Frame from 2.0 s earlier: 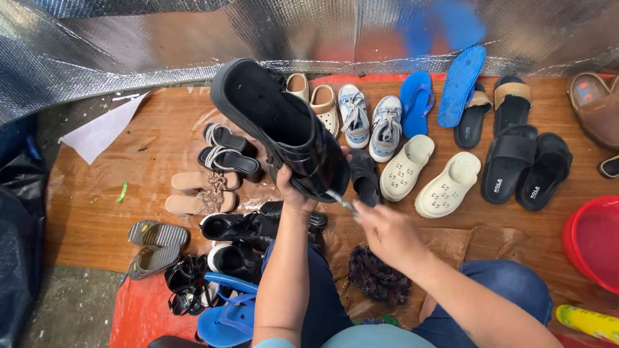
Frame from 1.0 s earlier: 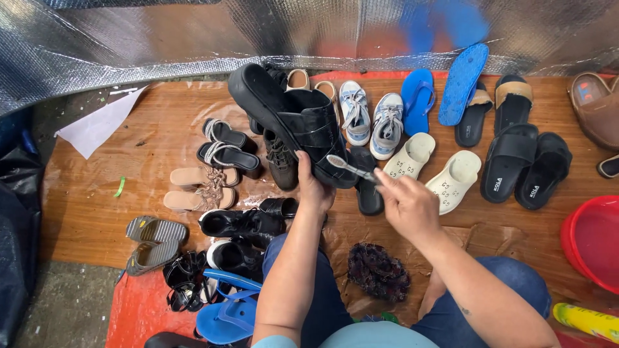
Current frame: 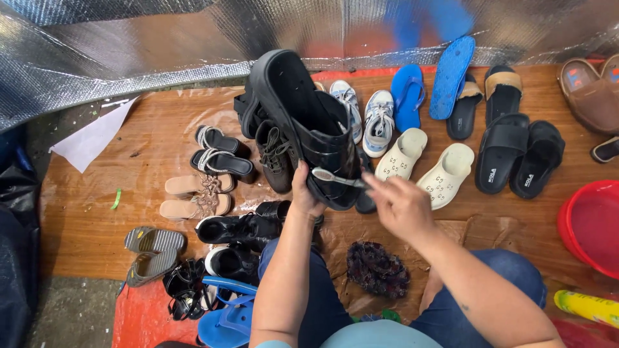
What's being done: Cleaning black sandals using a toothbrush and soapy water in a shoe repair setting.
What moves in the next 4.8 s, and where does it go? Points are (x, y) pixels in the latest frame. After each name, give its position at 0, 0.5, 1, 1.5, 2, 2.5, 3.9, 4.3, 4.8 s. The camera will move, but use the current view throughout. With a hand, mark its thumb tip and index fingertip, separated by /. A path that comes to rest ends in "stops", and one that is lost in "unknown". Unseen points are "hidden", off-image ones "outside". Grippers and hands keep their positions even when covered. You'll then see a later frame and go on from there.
black platform slide sandal: (307, 130) (363, 148) (407, 151) (403, 137) (403, 148) (311, 158) (313, 131) (322, 131) (326, 138)
white and green toothbrush: (346, 181) (394, 160) (475, 121) (435, 140) (400, 163) outside (579, 220) (395, 131) (379, 144)
left hand: (299, 153)/(326, 146) (357, 175)/(358, 160) (319, 153)/(320, 161) (361, 169)/(350, 153) (343, 167)/(354, 171) (298, 155)/(301, 151) (286, 147)/(306, 141) (294, 141)/(307, 144) (296, 142)/(301, 140)
right hand: (373, 191)/(364, 178) (384, 182)/(395, 159) (431, 143)/(438, 145) (405, 155)/(411, 157) (387, 180)/(400, 185) outside/(618, 218) (575, 227)/(580, 233) (415, 165)/(410, 153) (394, 172)/(392, 159)

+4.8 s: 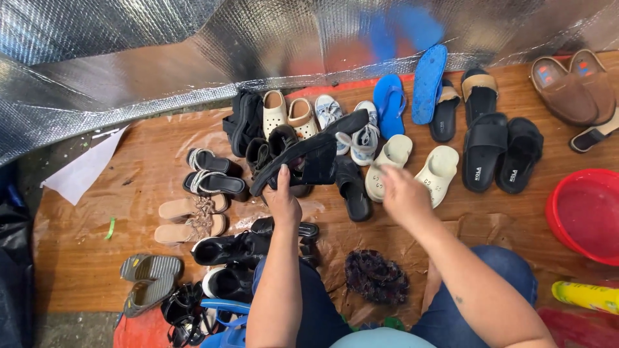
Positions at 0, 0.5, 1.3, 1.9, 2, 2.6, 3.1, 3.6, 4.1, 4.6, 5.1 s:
black platform slide sandal: (309, 155) (318, 156) (322, 156) (327, 157) (326, 156) (307, 156) (313, 155) (308, 138) (306, 151) (315, 152) (306, 152)
white and green toothbrush: (363, 156) (345, 161) (360, 149) (352, 154) (334, 164) (377, 131) (344, 152) (356, 143) (373, 137) (352, 152) (350, 160)
left hand: (281, 161)/(286, 158) (293, 158)/(296, 154) (299, 178)/(315, 178) (314, 191)/(319, 159) (307, 199)/(319, 163) (280, 167)/(294, 164) (274, 161)/(292, 160) (254, 155)/(278, 155) (256, 156)/(276, 160) (260, 155)/(280, 160) (252, 158)/(270, 160)
right hand: (379, 182)/(377, 169) (368, 181)/(365, 173) (373, 185)/(365, 167) (367, 186)/(354, 165) (359, 196)/(344, 177) (386, 167)/(378, 146) (368, 173)/(360, 154) (368, 171)/(363, 153) (384, 157)/(382, 150) (377, 161)/(376, 153) (373, 168)/(371, 157)

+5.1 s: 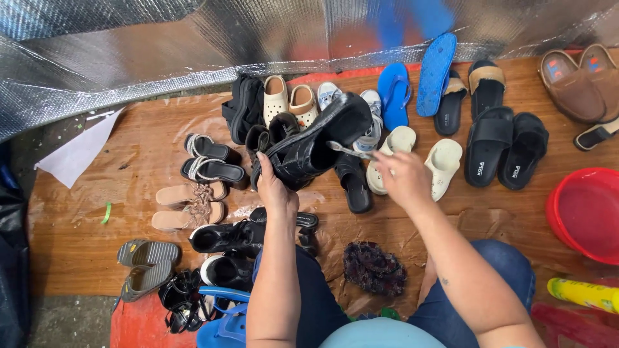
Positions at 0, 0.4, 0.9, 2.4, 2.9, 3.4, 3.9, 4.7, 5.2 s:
black platform slide sandal: (312, 143) (321, 143) (316, 149) (356, 155) (378, 176) (329, 166) (332, 176) (332, 172) (340, 174)
white and green toothbrush: (356, 153) (376, 131) (354, 165) (438, 119) (407, 141) (369, 151) (341, 162) (331, 169) (351, 150)
left hand: (256, 148)/(275, 150) (266, 147)/(284, 150) (260, 144)/(278, 148) (296, 145)/(310, 148) (360, 185)/(341, 149) (332, 161)/(317, 154) (334, 162)/(320, 158) stops
right hand: (379, 161)/(378, 150) (395, 149)/(396, 138) (380, 168)/(377, 162) (398, 157)/(403, 148) (387, 162)/(398, 141) (373, 168)/(370, 153) (361, 180)/(354, 167) (354, 184)/(346, 170) (360, 177)/(354, 164)

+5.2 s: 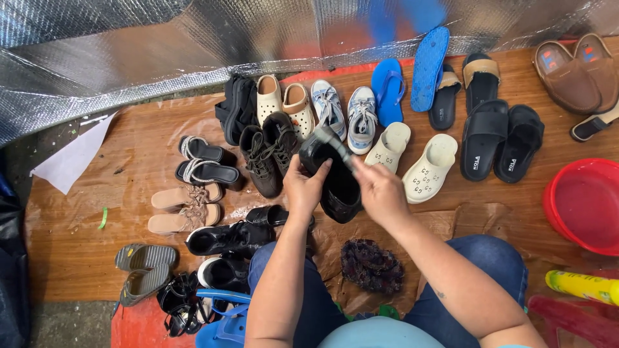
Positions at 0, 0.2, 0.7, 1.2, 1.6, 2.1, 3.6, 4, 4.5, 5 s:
black platform slide sandal: (331, 174) (322, 165) (309, 159) (313, 160) (312, 157) (306, 157) (304, 168) (302, 160) (300, 157) (297, 157)
white and green toothbrush: (340, 149) (338, 149) (323, 170) (328, 160) (342, 151) (338, 152) (340, 151) (348, 140) (326, 167) (346, 142)
left hand: (327, 164)/(313, 161) (320, 161)/(306, 159) (304, 163)/(292, 151) (310, 159)/(295, 152) (311, 159)/(292, 153) (308, 163)/(288, 158) (306, 171)/(282, 167) (299, 169)/(277, 166) (296, 167)/(273, 165) (290, 168)/(269, 166)
right hand: (351, 176)/(344, 163) (353, 175)/(346, 162) (348, 185)/(340, 170) (349, 184)/(342, 172) (358, 176)/(351, 167) (359, 181)/(351, 168) (357, 185)/(347, 168) (360, 174)/(352, 161) (348, 193)/(339, 179) (360, 174)/(354, 161)

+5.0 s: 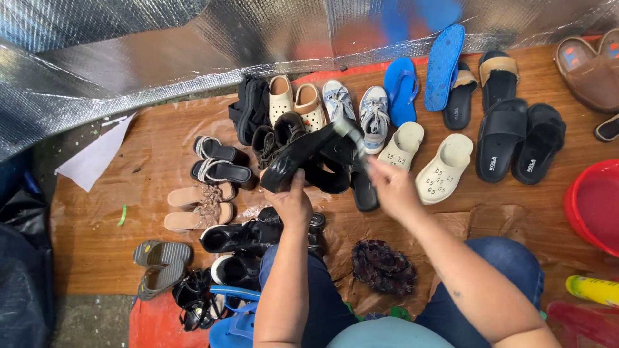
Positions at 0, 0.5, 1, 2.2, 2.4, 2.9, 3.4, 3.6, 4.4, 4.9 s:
black platform slide sandal: (308, 157) (341, 154) (376, 137) (312, 163) (314, 165) (311, 159) (310, 166) (307, 166) (304, 165) (298, 170)
white and green toothbrush: (357, 142) (386, 143) (445, 125) (336, 166) (362, 136) (334, 164) (367, 135) (359, 140) (339, 160) (353, 147)
left hand: (300, 168)/(280, 164) (329, 169)/(309, 160) (395, 203)/(381, 181) (320, 167)/(319, 151) (326, 169)/(324, 150) (311, 168)/(309, 149) (301, 170)/(305, 150) (306, 170)/(303, 151) stops
right hand: (370, 174)/(365, 160) (350, 176)/(380, 142) (403, 159)/(418, 130) (357, 188)/(351, 172) (369, 171)/(366, 155) (357, 184)/(351, 167) (372, 174)/(370, 145) (372, 174)/(367, 148) (362, 177)/(351, 159) (368, 177)/(360, 157)

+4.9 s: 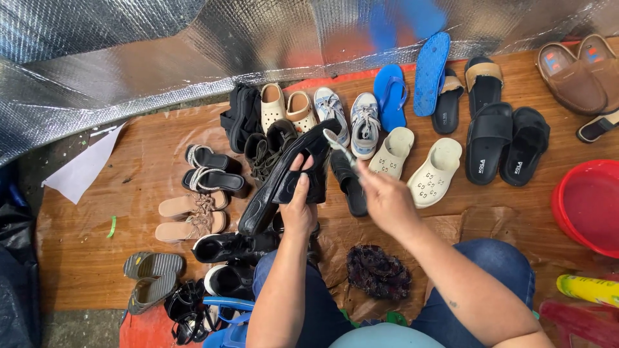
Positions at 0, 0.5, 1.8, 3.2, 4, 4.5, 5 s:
black platform slide sandal: (292, 177) (300, 178) (301, 174) (291, 175) (298, 161) (287, 171) (288, 174)
white and green toothbrush: (346, 153) (335, 163) (330, 171) (327, 172) (315, 191) (353, 155) (356, 155)
left hand: (301, 175)/(295, 155) (316, 177)/(309, 158) (318, 179)/(314, 159) (292, 180)/(288, 154) (274, 171)/(274, 152) (292, 170)/(282, 155) (288, 171)/(280, 158)
right hand: (362, 182)/(354, 163) (357, 186)/(348, 168) (355, 192)/(345, 175) (350, 192)/(343, 176) (339, 208)/(330, 191) (378, 166)/(371, 153) (377, 169)/(371, 155)

